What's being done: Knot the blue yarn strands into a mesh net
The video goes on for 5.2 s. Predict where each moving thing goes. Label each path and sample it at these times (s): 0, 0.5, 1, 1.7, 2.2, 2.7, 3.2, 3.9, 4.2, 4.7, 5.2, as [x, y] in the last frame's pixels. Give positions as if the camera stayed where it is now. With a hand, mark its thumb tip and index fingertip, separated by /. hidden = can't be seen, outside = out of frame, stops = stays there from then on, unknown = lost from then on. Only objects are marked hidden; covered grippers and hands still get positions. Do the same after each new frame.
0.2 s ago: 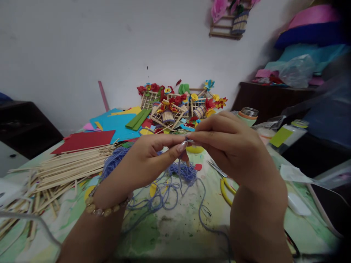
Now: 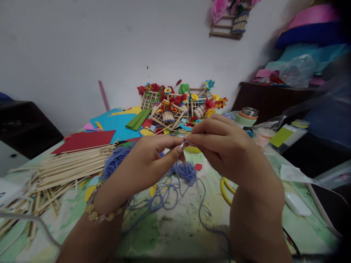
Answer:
left hand: [185, 149]/[185, 159] [186, 148]/[188, 154] [183, 143]/[186, 139] [182, 144]/[189, 138] [182, 144]/[185, 143] [180, 140]/[184, 138] [182, 142]/[187, 139] [182, 143]/[186, 142] [180, 142]/[188, 138] [181, 141]/[188, 139] [183, 142]/[188, 139]
right hand: [198, 140]/[186, 149] [194, 143]/[188, 145] [191, 136]/[184, 134] [194, 141]/[184, 139] [190, 139]/[185, 144] [189, 139]/[182, 139] [193, 140]/[184, 142] [196, 134]/[187, 136] [196, 134]/[186, 133] [194, 138]/[183, 139] [193, 139]/[185, 142]

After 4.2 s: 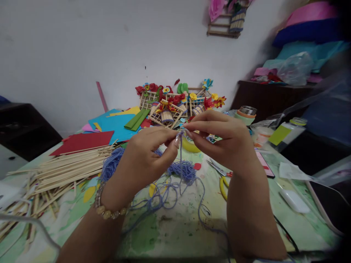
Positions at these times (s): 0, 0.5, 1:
right hand: [192, 133]/[182, 133] [190, 137]/[180, 139] [190, 139]/[182, 142]

